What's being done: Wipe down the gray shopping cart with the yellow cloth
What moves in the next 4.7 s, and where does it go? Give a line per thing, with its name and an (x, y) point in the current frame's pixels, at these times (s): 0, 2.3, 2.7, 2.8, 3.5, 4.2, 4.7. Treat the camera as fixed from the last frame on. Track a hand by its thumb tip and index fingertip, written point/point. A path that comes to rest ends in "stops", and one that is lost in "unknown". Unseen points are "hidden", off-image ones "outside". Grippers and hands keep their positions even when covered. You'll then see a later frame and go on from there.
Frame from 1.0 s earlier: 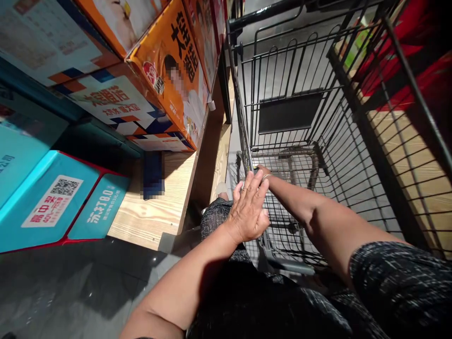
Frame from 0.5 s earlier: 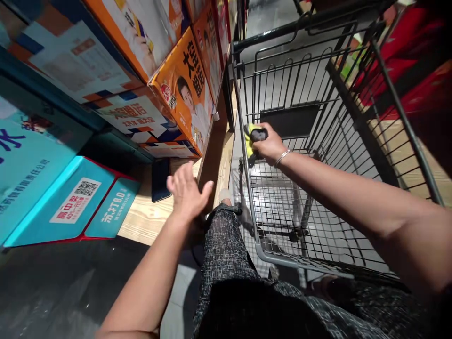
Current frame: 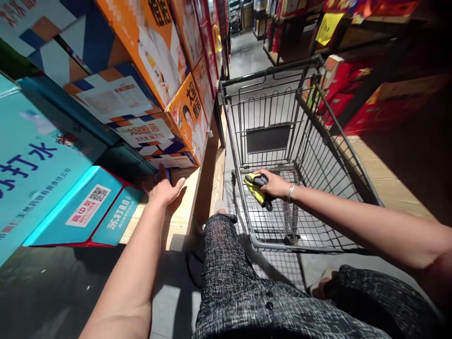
gray wire shopping cart: (290, 169) (348, 193) (366, 188) (370, 185) (366, 187) (317, 179) (317, 179)
yellow and gray cloth: (257, 187) hidden outside outside (335, 178) (279, 245) (261, 226)
left hand: (185, 178)/(171, 164) (236, 152)/(239, 126) (259, 151)/(265, 149) (261, 153)/(269, 151) (257, 185)/(254, 182) (269, 244)/(264, 221) unknown

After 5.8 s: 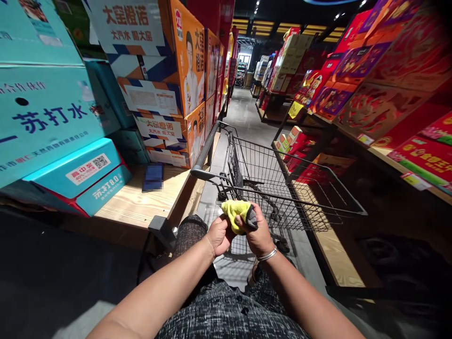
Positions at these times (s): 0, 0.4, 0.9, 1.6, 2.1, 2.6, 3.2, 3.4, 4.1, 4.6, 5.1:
yellow and gray cloth: (238, 214) (230, 220) (235, 224) (211, 174) (201, 173) (267, 192) (223, 197) (236, 208) (296, 196) (233, 187) (234, 202)
left hand: (238, 215)/(236, 208) (221, 207)/(225, 202) (232, 210)/(236, 211) (190, 158)/(209, 159) (188, 157)/(208, 153) (204, 159)/(214, 161) (209, 164)/(214, 171) (213, 171)/(213, 173) (235, 187)/(234, 184) (229, 179)/(227, 181) (232, 178)/(228, 179)
right hand: (236, 217)/(242, 199) (226, 227)/(224, 216) (233, 221)/(228, 200) (215, 183)/(202, 181) (203, 181)/(194, 167) (267, 199)/(266, 184) (225, 205)/(218, 204) (238, 213)/(229, 214) (297, 207)/(296, 192) (232, 196)/(228, 190) (236, 209)/(228, 205)

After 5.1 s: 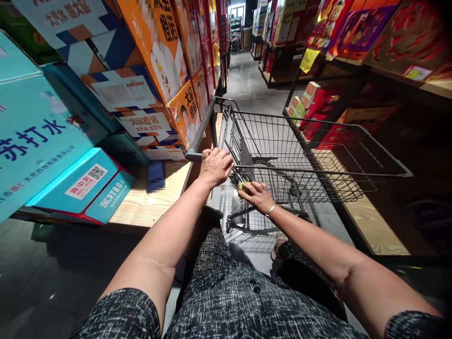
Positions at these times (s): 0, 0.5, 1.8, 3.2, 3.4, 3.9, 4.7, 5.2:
gray wire shopping cart: (286, 162) (281, 159) (278, 156) (281, 155) (281, 153) (279, 151) (281, 157) (284, 154)
yellow and gray cloth: (244, 187) (257, 199) (261, 160) (283, 192) (303, 172) (298, 193) (312, 170) (407, 176)
left hand: (234, 163)/(230, 165) (232, 160)/(228, 161) (241, 163)/(242, 168) (255, 167)/(252, 162) (273, 167)/(270, 162) (273, 169)/(271, 163) (275, 170)/(274, 169) (280, 158)/(273, 164)
right hand: (246, 194)/(238, 192) (260, 204)/(253, 203) (266, 167)/(257, 160) (289, 198)/(280, 194) (301, 180)/(295, 174) (304, 201)/(297, 192) (317, 179)/(313, 172) (399, 190)/(412, 176)

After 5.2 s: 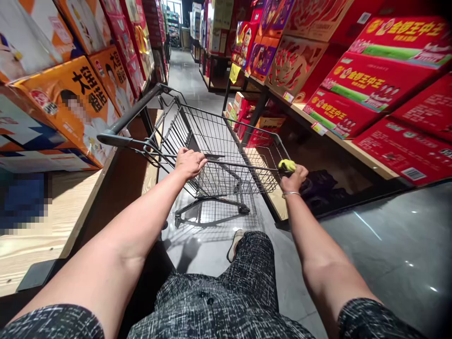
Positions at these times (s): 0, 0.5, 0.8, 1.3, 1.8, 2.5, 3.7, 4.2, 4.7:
gray wire shopping cart: (210, 155) (217, 151) (218, 149) (218, 148) (221, 150) (219, 154) (211, 144) (204, 137) (204, 142)
yellow and gray cloth: (286, 167) (242, 184) (238, 182) (238, 189) (256, 181) (290, 180) (239, 160) (245, 166) (230, 189)
left hand: (207, 159)/(203, 165) (205, 153)/(201, 159) (205, 150)/(200, 156) (203, 149)/(198, 156) (204, 150)/(195, 158) (201, 158)/(192, 165) (227, 168)/(231, 161) (215, 154)/(212, 155) (223, 168)/(225, 160)
right hand: (284, 176)/(288, 166) (245, 192)/(240, 187) (241, 190)/(235, 183) (241, 193)/(236, 190) (260, 188)/(255, 181) (285, 186)/(290, 178) (247, 171)/(242, 156) (248, 177)/(245, 162) (232, 196)/(225, 193)

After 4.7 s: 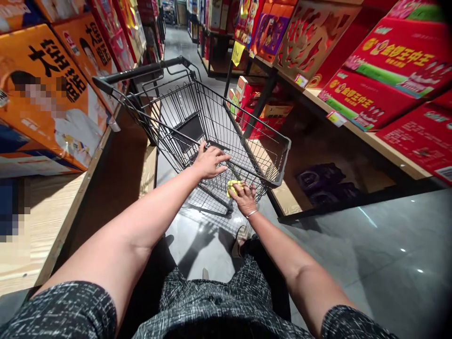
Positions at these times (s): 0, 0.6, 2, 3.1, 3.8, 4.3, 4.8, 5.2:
gray wire shopping cart: (205, 137) (207, 133) (208, 128) (206, 136) (199, 136) (195, 136) (193, 137) (191, 139)
yellow and gray cloth: (234, 187) (244, 190) (248, 180) (199, 191) (197, 182) (198, 189) (202, 203) (208, 171)
left hand: (226, 166)/(229, 157) (231, 154)/(228, 156) (228, 170)/(239, 163) (196, 172)/(197, 169) (179, 169)/(179, 171) (180, 176)/(183, 171) (175, 174)/(173, 176) (172, 170)/(176, 171)
right hand: (236, 196)/(228, 193) (245, 196)/(239, 193) (249, 191)/(240, 182) (204, 196)/(196, 194) (200, 190)/(191, 188) (203, 193)/(194, 191) (205, 206)/(199, 206) (210, 185)/(201, 168)

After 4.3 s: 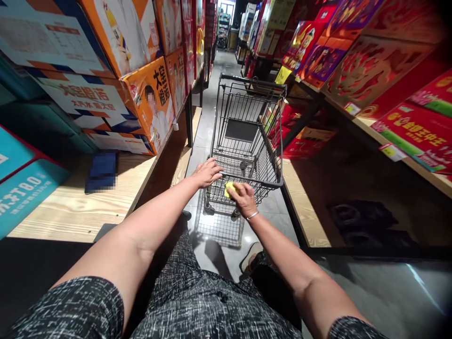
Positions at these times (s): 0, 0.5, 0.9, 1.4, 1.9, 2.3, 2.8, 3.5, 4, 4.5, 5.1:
gray wire shopping cart: (242, 143) (240, 144) (237, 145) (235, 145) (235, 146) (235, 144) (234, 144) (233, 144) stops
yellow and gray cloth: (231, 190) (230, 205) (247, 176) (246, 177) (234, 174) (226, 204) (227, 180) (248, 182) (228, 207) (240, 174) (253, 148)
left hand: (221, 175)/(223, 171) (217, 172)/(214, 173) (216, 167)/(217, 170) (207, 161)/(210, 158) (215, 178)/(227, 171) (219, 177)/(228, 173) unknown
right hand: (234, 195)/(227, 191) (232, 208)/(226, 206) (245, 188)/(241, 171) (255, 189)/(245, 178) (238, 184)/(232, 175) (226, 212)/(220, 209) (225, 193)/(218, 189) (248, 193)/(240, 187) (227, 214)/(223, 212) (244, 187)/(237, 176) (256, 156)/(252, 146)

